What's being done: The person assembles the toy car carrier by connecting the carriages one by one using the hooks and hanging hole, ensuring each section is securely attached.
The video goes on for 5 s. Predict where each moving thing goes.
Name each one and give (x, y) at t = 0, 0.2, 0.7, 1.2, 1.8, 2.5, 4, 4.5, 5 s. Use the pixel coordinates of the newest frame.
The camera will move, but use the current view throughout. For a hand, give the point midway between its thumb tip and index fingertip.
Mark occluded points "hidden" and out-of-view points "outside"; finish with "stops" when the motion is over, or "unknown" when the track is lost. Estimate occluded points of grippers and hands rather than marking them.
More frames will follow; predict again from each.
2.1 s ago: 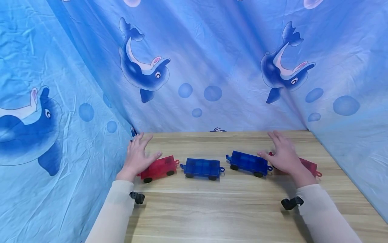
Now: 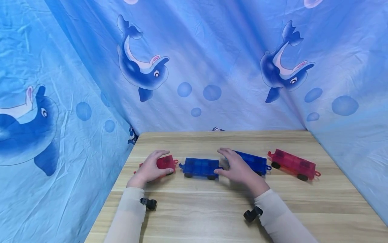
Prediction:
left hand: (167, 161) (167, 164) (167, 165) (167, 165) (166, 164) (168, 164) (171, 169) stops
right hand: (213, 161) (210, 164) (208, 168) stops

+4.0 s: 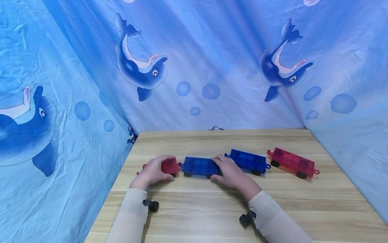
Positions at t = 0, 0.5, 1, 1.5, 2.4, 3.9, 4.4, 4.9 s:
left hand: (170, 168) (170, 169) (170, 169) (170, 167) (182, 163) (205, 168) stops

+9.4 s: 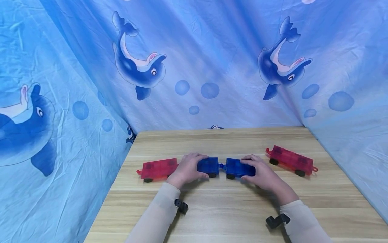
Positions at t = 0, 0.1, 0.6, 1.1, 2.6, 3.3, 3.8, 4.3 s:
left hand: (206, 167) (206, 168) (206, 168) (207, 168) (239, 168) (248, 170) (246, 171) (244, 170)
right hand: (238, 171) (238, 171) (238, 171) (239, 170) (290, 157) (288, 160) (288, 162) (288, 165)

